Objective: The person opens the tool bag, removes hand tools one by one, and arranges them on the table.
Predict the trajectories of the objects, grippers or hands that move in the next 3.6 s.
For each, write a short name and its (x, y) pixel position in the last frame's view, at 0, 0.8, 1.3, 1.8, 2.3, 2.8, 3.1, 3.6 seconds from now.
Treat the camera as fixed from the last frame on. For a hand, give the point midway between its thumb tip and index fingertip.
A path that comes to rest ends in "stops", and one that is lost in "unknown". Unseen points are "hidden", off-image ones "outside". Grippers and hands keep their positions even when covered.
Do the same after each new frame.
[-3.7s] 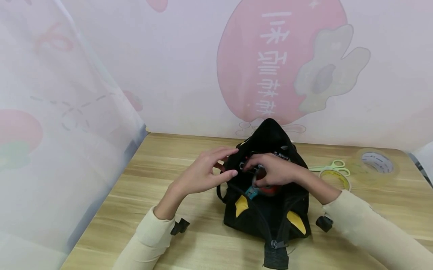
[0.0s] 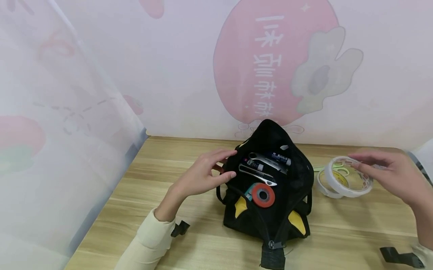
narrow translucent tape roll: (350, 176) (376, 191) (374, 196) (373, 191) stops
right hand: (342, 160) (368, 177) (366, 185) (365, 181) (366, 179) (361, 173) (346, 163) unknown

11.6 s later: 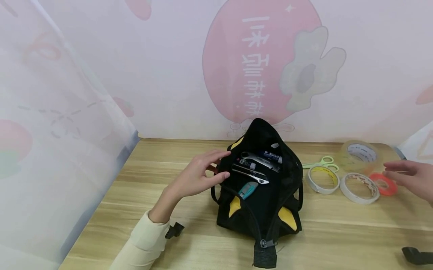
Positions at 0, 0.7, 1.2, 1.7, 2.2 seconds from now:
right hand: (376, 166) (340, 153) (315, 146) (294, 140) (268, 146)

